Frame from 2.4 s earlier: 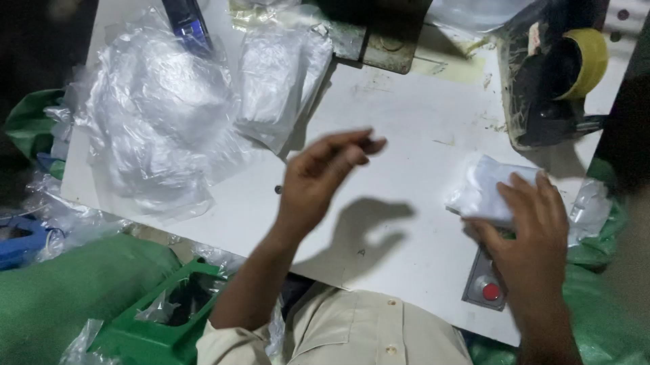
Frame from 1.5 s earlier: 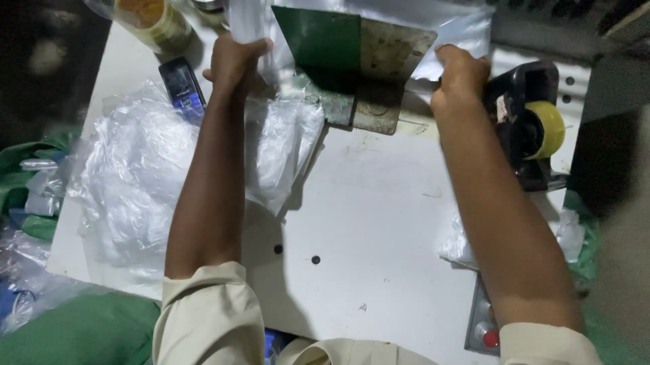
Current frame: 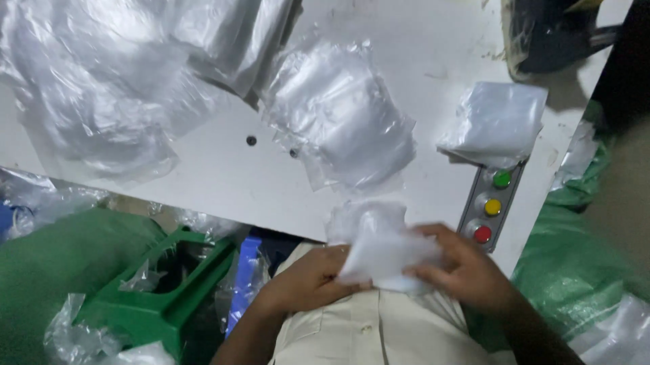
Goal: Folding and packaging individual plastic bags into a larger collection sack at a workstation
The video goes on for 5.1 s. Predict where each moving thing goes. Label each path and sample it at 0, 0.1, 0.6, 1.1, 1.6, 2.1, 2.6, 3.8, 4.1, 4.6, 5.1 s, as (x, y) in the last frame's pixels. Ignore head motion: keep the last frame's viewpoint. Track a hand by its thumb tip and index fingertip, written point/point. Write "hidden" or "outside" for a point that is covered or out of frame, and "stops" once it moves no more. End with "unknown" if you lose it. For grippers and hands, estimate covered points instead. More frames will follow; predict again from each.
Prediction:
bundle of clear plastic bags: (381, 248) (376, 244) (402, 215) (390, 227) (408, 227) (402, 218) (386, 217) (352, 227) (314, 204) (315, 220) (424, 199)
clear plastic wrapper bag: hidden hidden hidden hidden (160, 96) (198, 132) (221, 168) (310, 188) (294, 197) (310, 216) (424, 199)
left hand: (368, 285)/(370, 279) (355, 259)/(329, 280) (378, 252)/(362, 207) (327, 229)/(332, 194) (163, 96)/(169, 105) (184, 147)/(195, 143) (186, 175)/(212, 150) (348, 208)/(334, 210) (336, 215)/(320, 202) (369, 246)/(371, 227) (398, 217)/(397, 196)
right hand: (411, 275)/(408, 235) (429, 231)/(440, 191) (407, 230)/(412, 211) (381, 234)/(380, 221) (404, 238)/(412, 207) (394, 228)/(410, 204) (382, 234)/(393, 227) (350, 240)/(343, 210) (341, 237)/(332, 228) (371, 266)/(360, 232) (455, 210)/(462, 182)

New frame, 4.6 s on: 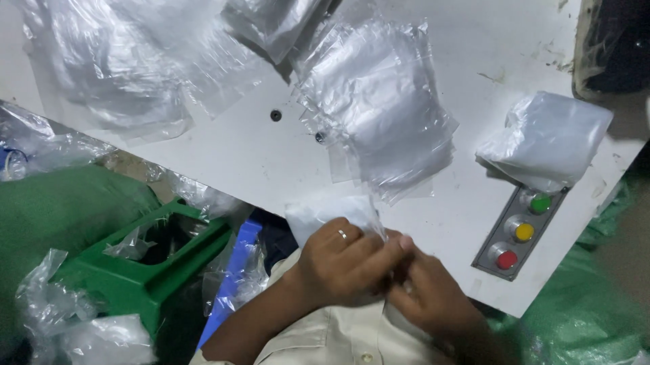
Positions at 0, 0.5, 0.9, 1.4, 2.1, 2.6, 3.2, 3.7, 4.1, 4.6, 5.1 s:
stack of packaged plastic bags: (548, 140) (548, 140) (548, 140) (548, 140) (548, 140) (548, 140) (548, 140) (548, 140) (548, 140) (548, 140) (528, 172)
bundle of clear plastic bags: (335, 221) (456, 217) (436, 206) (446, 219) (448, 245) (452, 256) (483, 203) (504, 203) (538, 236) (566, 124) (534, 147)
clear plastic wrapper bag: (330, 215) (456, 217) (436, 206) (446, 219) (448, 245) (452, 256) (483, 203) (504, 203) (538, 236) (566, 124) hidden
left hand: (398, 261)/(405, 240) (426, 232)/(430, 210) (434, 243)/(443, 225) (436, 220)/(444, 211) (443, 216)/(444, 207) (451, 237)/(448, 229) (484, 241)/(478, 239) (517, 253)/(511, 260) (526, 251)/(525, 246) (418, 195)/(407, 201) (345, 121)/(332, 118)
right hand: (384, 280)/(377, 241) (488, 235)/(500, 206) (463, 225)/(468, 206) (444, 265)/(452, 244) (455, 237)/(464, 228) (461, 241)/(468, 238) outside (624, 233)/(602, 253) (524, 241)/(548, 214) (577, 153)/(573, 120) (530, 166)/(555, 142)

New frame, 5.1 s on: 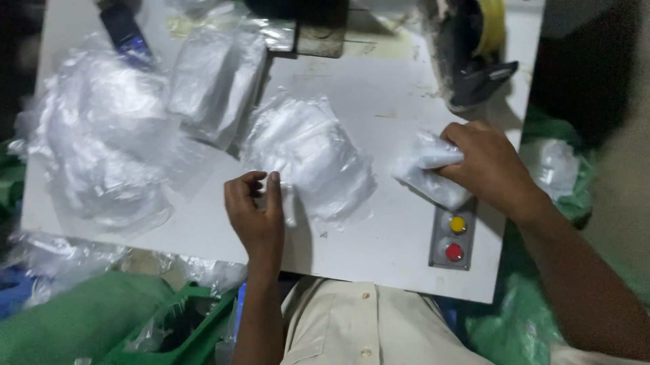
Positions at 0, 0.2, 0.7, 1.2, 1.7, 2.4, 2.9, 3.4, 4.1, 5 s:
stack of packaged plastic bags: (435, 174) (524, 152) hidden hidden hidden hidden hidden hidden hidden hidden
bundle of clear plastic bags: (432, 154) (538, 131) hidden hidden hidden hidden hidden hidden hidden hidden
bundle of clear plastic bags: (310, 157) (310, 157) (310, 157) (306, 157) (319, 167) (361, 279) (353, 249) (366, 213) (346, 229) (333, 193)
crumpled clear plastic piece: hidden hidden hidden (390, 157) (378, 168) hidden hidden hidden hidden hidden
clear plastic wrapper bag: hidden hidden hidden hidden hidden hidden hidden hidden (240, 186) (314, 170)
left hand: (273, 176)/(265, 177) (291, 160)/(275, 151) (304, 171)/(300, 170) (269, 184)/(264, 179) (286, 166)/(272, 166) (340, 307)/(347, 279) (325, 233)/(304, 215) (252, 192)/(251, 194) (277, 198)/(262, 203) (337, 182)/(335, 181)
right hand: (434, 169)/(445, 146) (522, 158)/(575, 103) (615, 158)/(638, 154) (384, 167)/(390, 151) (380, 178)/(384, 169) (390, 322)/(386, 301) (359, 263)/(361, 256) (339, 227)/(341, 215) (334, 235)/(337, 212) (352, 223)/(351, 192)

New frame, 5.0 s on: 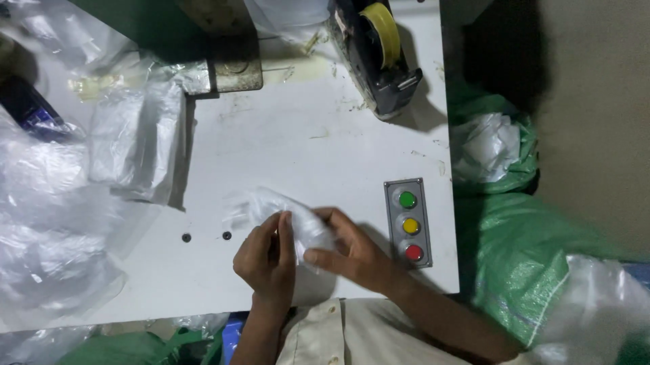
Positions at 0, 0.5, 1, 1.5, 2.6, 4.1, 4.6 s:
bundle of clear plastic bags: (289, 223) (320, 194) (310, 214) (330, 259) (315, 271) (399, 223) hidden
clear plastic wrapper bag: (259, 211) (320, 194) (310, 214) (330, 259) (315, 271) (399, 223) hidden
left hand: (284, 218)/(283, 217) (327, 223)/(321, 214) (304, 212)/(298, 186) (322, 243)/(315, 232) (304, 260)/(298, 262) (357, 223)/(355, 214) (268, 204)/(272, 206)
right hand: (307, 256)/(303, 222) (349, 201)/(350, 183) (317, 231)/(319, 195) (340, 249)/(340, 234) (328, 242)/(323, 224) (408, 226)/(407, 211) (490, 164)/(494, 157)

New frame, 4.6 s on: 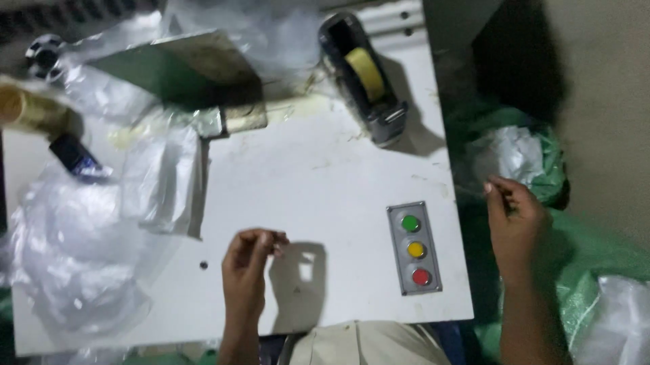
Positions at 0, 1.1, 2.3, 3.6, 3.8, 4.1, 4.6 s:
bundle of clear plastic bags: hidden (246, 18) (323, 303) (560, 259) (579, 287) (508, 263) (384, 281)
bundle of clear plastic bags: hidden (125, 52) (256, 239) stops
single clear plastic bag: hidden hidden hidden (459, 317) (446, 322) (355, 223) (312, 175)
left hand: (267, 237)/(272, 238) (136, 86)/(120, 93) (297, 328)/(287, 292) (441, 350)/(449, 317) (422, 326)/(435, 319) (327, 236)/(334, 230) (141, 255)/(128, 264)
right hand: (489, 186)/(493, 180) (272, 47)/(280, 41) (330, 353)/(325, 347) (540, 270)/(563, 243) (557, 297)/(589, 269) (499, 270)/(525, 253) (372, 296)/(386, 244)

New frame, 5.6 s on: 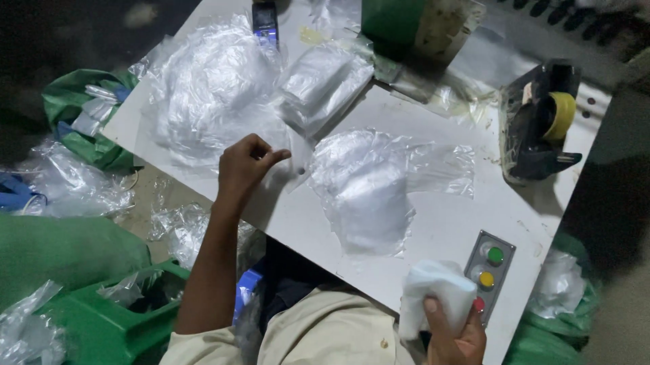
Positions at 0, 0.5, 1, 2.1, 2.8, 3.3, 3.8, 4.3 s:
bundle of clear plastic bags: (437, 297) (394, 288) (379, 277) (439, 249) (426, 254) (422, 264) (419, 268) (467, 195)
clear plastic wrapper bag: (284, 167) (354, 260) (377, 263) (439, 249) (426, 254) (422, 264) (419, 268) (467, 195)
left hand: (288, 152)/(270, 158) (350, 245)/(337, 243) (373, 240)/(367, 255) (420, 281)/(425, 258) (423, 255)/(415, 229) (420, 252)/(408, 245) (406, 256)/(408, 245) (460, 214)/(461, 211)
right hand: (431, 300)/(455, 285) (391, 297)/(401, 263) (386, 303)/(378, 272) (452, 267)/(459, 256) (388, 326)/(407, 286) (416, 281)/(429, 249) (425, 261)/(433, 247) (578, 136)/(587, 144)

